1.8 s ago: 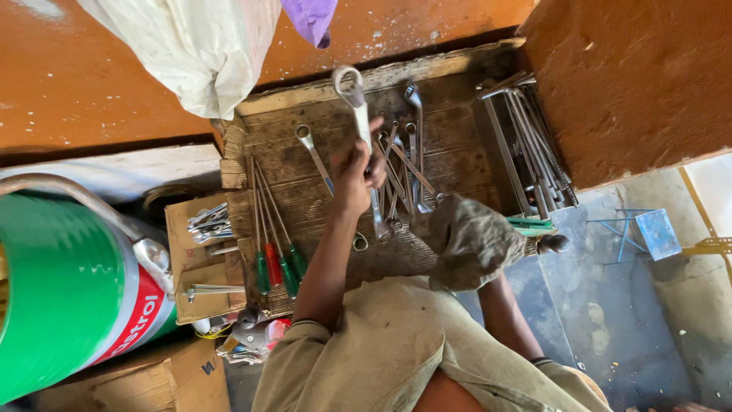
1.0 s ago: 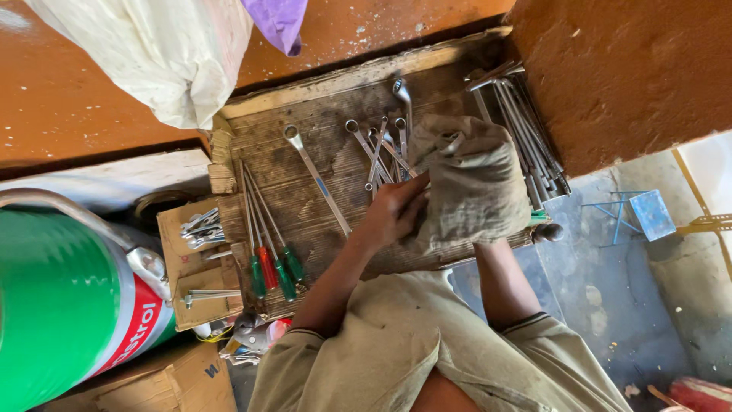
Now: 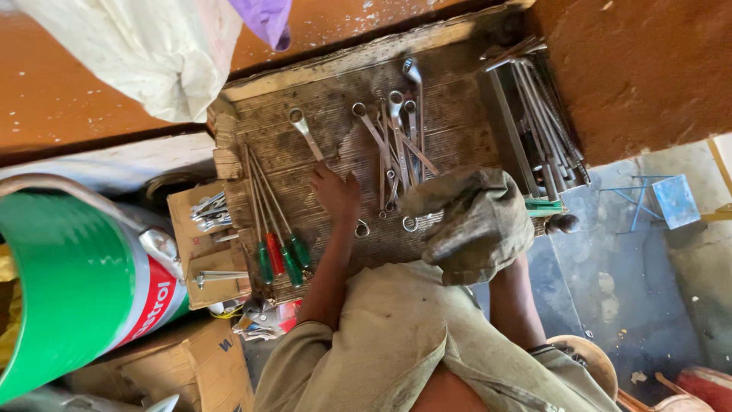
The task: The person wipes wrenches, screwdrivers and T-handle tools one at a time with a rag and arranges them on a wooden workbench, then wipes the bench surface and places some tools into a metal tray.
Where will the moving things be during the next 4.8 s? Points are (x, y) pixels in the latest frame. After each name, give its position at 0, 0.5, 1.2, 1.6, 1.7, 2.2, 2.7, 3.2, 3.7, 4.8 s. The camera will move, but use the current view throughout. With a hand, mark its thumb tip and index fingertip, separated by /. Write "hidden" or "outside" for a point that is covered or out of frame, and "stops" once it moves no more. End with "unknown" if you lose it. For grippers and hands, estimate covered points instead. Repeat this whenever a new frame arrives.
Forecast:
grey-green rag: (475, 223) (419, 206) (495, 147) (435, 177) (435, 187) (427, 227) (480, 216) (475, 178) (487, 174) (475, 173)
large ring wrench: (403, 160) (403, 160) (403, 160) (403, 160) (403, 160) (403, 160) (403, 160) (403, 160) (383, 142) (332, 163)
long ring wrench: (327, 172) (353, 164) (461, 166) (472, 119) (458, 119) (373, 172) (372, 169) (371, 163) (372, 161) (336, 163)
bunch of ring wrenches: (400, 154) (400, 154) (400, 154) (400, 154) (400, 154) (400, 154) (400, 154) (389, 145) (380, 134) (328, 158)
left hand: (353, 173)/(326, 161) (365, 180)/(360, 168) (405, 230)/(407, 204) (396, 178)/(387, 135) (392, 154)/(386, 125) (363, 141)/(368, 141) (375, 138)/(376, 130) (393, 149)/(375, 139) (391, 146)/(376, 146) (319, 230)/(299, 223)
right hand: (478, 191)/(475, 183) (383, 172)/(385, 169) (511, 88)/(490, 90) (440, 140)/(421, 136) (421, 157)/(412, 149) (389, 214)/(384, 205) (478, 216)/(477, 213) (490, 172)/(492, 168) (386, 162)/(422, 126) (445, 185)/(460, 154)

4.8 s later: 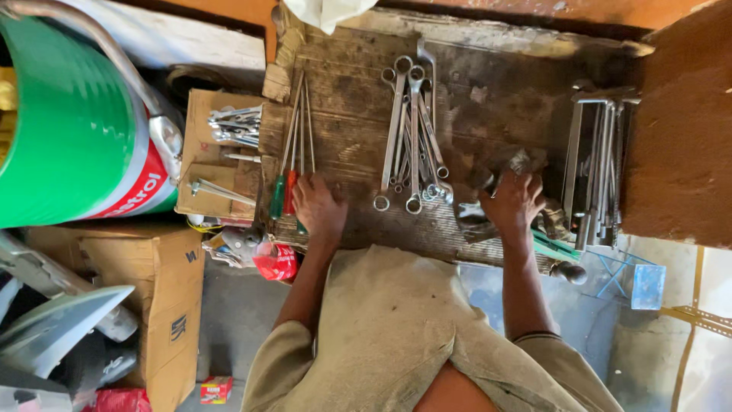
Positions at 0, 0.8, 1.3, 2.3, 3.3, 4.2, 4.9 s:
grey-green rag: (509, 195) (482, 211) (451, 158) (645, 118) (425, 187) (461, 172) (486, 197)
green-handled screwdriver: (312, 160) (325, 165) (498, 109) (461, 155) (471, 141) (491, 114) (491, 114)
long green-handled screwdriver: (302, 169) (302, 169) (302, 169) (302, 169) (302, 169) (301, 174) (338, 170)
left hand: (340, 188)/(324, 173) (331, 183)/(316, 177) (418, 171)/(420, 173) (402, 188)/(406, 188) (436, 129)/(446, 131) (313, 201)/(297, 186) (340, 199)/(339, 184)
right hand: (475, 194)/(503, 171) (494, 197)/(505, 182) (481, 178)/(475, 150) (700, 111)/(682, 80) (436, 189)/(428, 181) (456, 181)/(484, 182) (504, 217)/(486, 177)

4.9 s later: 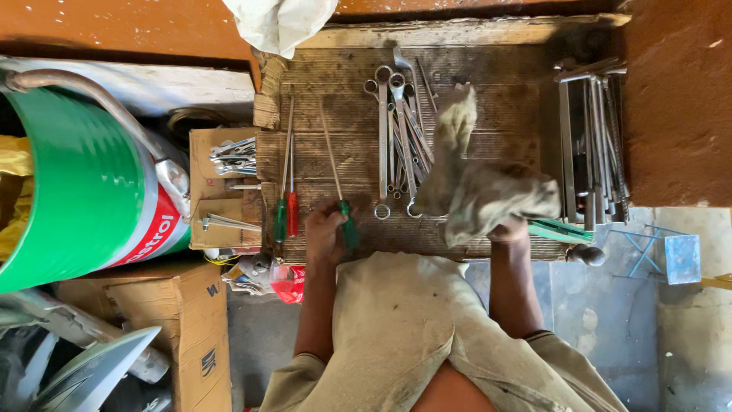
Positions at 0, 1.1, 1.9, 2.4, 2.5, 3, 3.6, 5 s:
grey-green rag: (486, 189) (500, 143) (488, 160) (438, 209) (436, 214) (453, 205) (504, 215) (494, 157)
long green-handled screwdriver: (337, 185) (457, 193) (471, 97) (444, 117) (437, 112) (458, 160) stops
red-handled screwdriver: (292, 184) (292, 184) (292, 184) (292, 184) (292, 184) (292, 184) (294, 188) (438, 171)
left hand: (344, 213)/(341, 198) (431, 247)/(435, 207) (440, 172)/(441, 147) (450, 110)/(453, 111) (444, 110)/(447, 114) (361, 159)/(353, 150) (308, 208)/(291, 195) (428, 188)/(435, 171)
right hand: (508, 207)/(483, 169) (556, 91)/(541, 92) (533, 110)/(512, 107) (441, 181)/(440, 161) (443, 197)/(442, 174) (477, 203)/(478, 188) (535, 189)/(524, 184) (507, 136)/(506, 116)

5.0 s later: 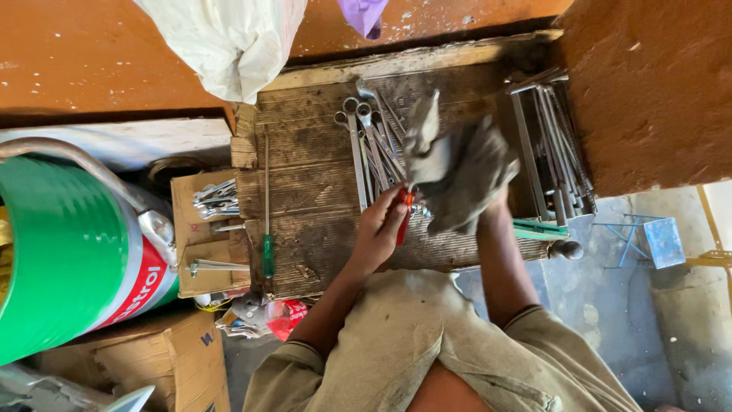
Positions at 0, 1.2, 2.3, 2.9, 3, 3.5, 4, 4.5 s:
grey-green rag: (463, 169) (461, 178) (521, 129) (550, 111) (553, 122) (432, 178) (417, 226) (420, 204)
red-handled screwdriver: (411, 189) (428, 143) stops
green-handled screwdriver: (268, 222) (273, 224) (445, 204) (451, 190) (453, 194) (458, 127) (393, 158) (428, 156)
left hand: (405, 205)/(409, 189) (292, 263)/(275, 255) (417, 253)/(405, 243) (395, 248)/(397, 250) (391, 249)/(394, 252) (411, 215)/(409, 201) (393, 154)/(395, 151) (388, 170)/(383, 153)
right hand: (472, 149)/(468, 131) (482, 179)/(478, 163) (543, 111)/(532, 101) (572, 98)/(560, 91) (575, 109)/(563, 100) (460, 167)/(444, 150) (412, 224)/(407, 209) (443, 208)/(448, 200)

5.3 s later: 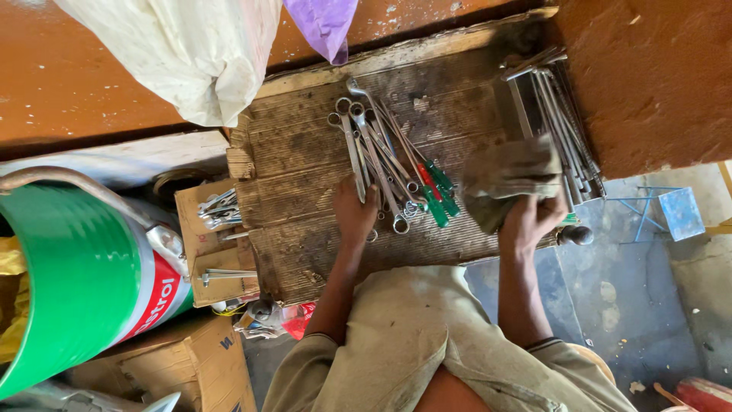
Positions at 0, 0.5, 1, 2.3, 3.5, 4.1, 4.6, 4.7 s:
grey-green rag: (512, 177) (468, 130) stops
large ring wrench: (379, 167) (379, 167) (367, 148) (361, 161) (281, 206) (267, 200) (277, 212) (274, 207)
long ring wrench: (357, 169) (353, 167) (357, 163) (353, 167) (281, 208) (258, 216) stops
bunch of ring wrenches: (383, 160) (383, 160) (368, 142) (362, 153) (282, 202) (267, 203) (276, 209) (275, 206)
green-handled screwdriver: (420, 154) (420, 154) (407, 157) (395, 165) hidden hidden hidden hidden
long green-handled screwdriver: (431, 175) (431, 175) (418, 173) (401, 185) (336, 234) (310, 247) stops
red-handled screwdriver: (415, 158) (415, 158) (390, 138) (388, 162) (315, 212) (298, 213) (304, 202) (302, 199)
green-handled screwdriver: (417, 174) (417, 174) (411, 177) (401, 190) (315, 213) (295, 229) (296, 221) (296, 219)
left hand: (374, 185)/(356, 173) (370, 173)/(357, 176) (374, 173)/(371, 173) (377, 173)/(375, 172) (323, 201)/(313, 206) (289, 210)/(264, 203) (281, 223)/(277, 228) (281, 226)/(275, 230)
right hand: (531, 180)/(541, 181) (424, 158)/(439, 146) (394, 171)/(406, 145) (382, 189)/(406, 157) (322, 220)/(322, 208) (303, 223)/(317, 214) (325, 232)/(324, 201) (329, 225)/(327, 199)

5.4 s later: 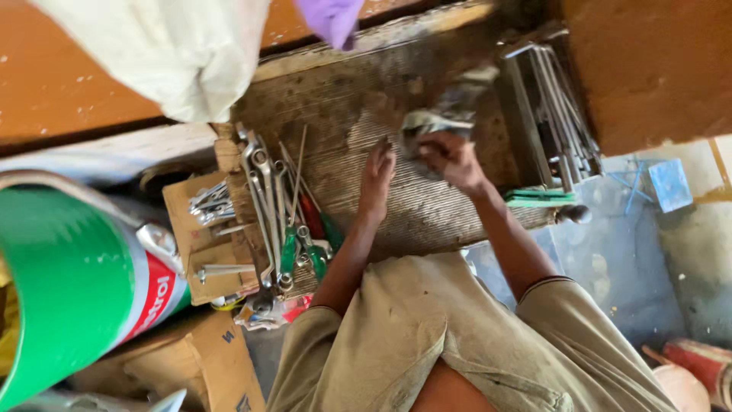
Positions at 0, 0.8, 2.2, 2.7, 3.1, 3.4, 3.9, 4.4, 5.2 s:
grey-green rag: (444, 124) (405, 185) (400, 178) (372, 176) (313, 204) (316, 209) (336, 208) (357, 205) (356, 205)
bunch of T-handle socket wrenches: (558, 109) (555, 101) (553, 113) (521, 125) (411, 161) (408, 166) stops
left hand: (402, 160)/(398, 148) (407, 156)/(416, 151) (401, 154)/(411, 147) (371, 146)/(382, 134) (306, 178)/(315, 160) (308, 184)/(317, 166) (327, 177)/(336, 160) (343, 175)/(353, 155) (342, 177)/(352, 155)
right hand: (424, 154)/(419, 143) (540, 101)/(573, 77) (543, 91)/(575, 46) (506, 112)/(534, 67) (403, 157)/(408, 124) (395, 156)/(405, 134) (432, 145)/(434, 143) (421, 163)/(412, 147) (414, 157)/(415, 142)

